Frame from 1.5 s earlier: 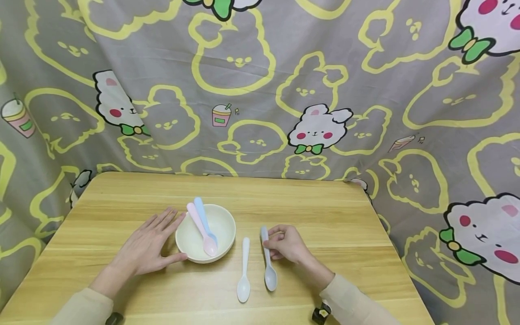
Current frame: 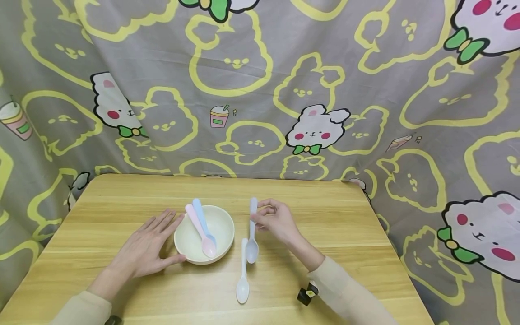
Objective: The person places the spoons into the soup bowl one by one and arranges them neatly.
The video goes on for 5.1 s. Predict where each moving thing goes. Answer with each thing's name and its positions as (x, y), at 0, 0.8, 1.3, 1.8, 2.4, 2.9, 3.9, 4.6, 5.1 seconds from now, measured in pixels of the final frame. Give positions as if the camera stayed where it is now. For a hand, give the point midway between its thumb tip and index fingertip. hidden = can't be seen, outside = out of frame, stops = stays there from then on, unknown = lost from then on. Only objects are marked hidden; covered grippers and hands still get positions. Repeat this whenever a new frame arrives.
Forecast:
gray plastic spoon: (253, 231) (234, 217) (227, 212) (220, 210) (219, 212) (217, 209) (212, 215) (210, 218) (210, 219)
right hand: (253, 214) (235, 199) (227, 195) (219, 194) (216, 196) (214, 194) (209, 203) (205, 205) (205, 206)

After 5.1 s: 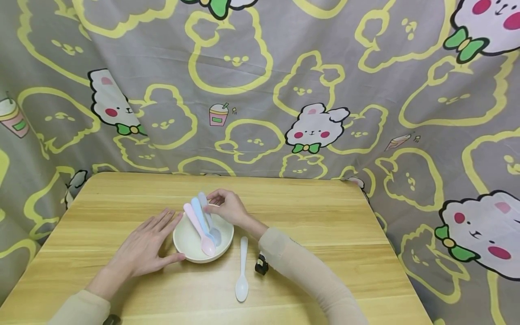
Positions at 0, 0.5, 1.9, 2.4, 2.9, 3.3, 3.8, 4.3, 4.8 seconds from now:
right hand: (204, 205) (211, 200) (245, 219) (250, 232) (249, 244) (247, 248) (242, 249) stops

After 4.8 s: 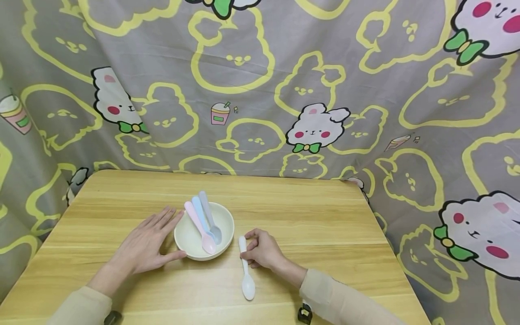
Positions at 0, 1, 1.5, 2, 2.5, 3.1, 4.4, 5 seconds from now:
white plastic spoon: (245, 268) (251, 267) (253, 265) (254, 261) (253, 253) (251, 239) (232, 209) (227, 204)
right hand: (242, 250) (245, 249) (246, 248) (249, 242) (250, 234) (248, 219) (230, 191) (226, 187)

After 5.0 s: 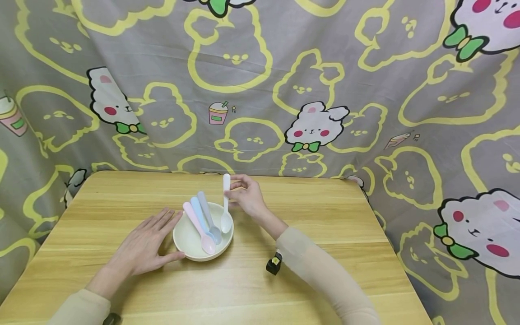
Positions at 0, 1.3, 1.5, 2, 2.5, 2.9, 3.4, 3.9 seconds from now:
white plastic spoon: (226, 204) (220, 210) (219, 211) (215, 213) stops
right hand: (225, 187) (216, 195) (214, 196) (211, 199) (209, 200) (210, 200) (221, 199) unknown

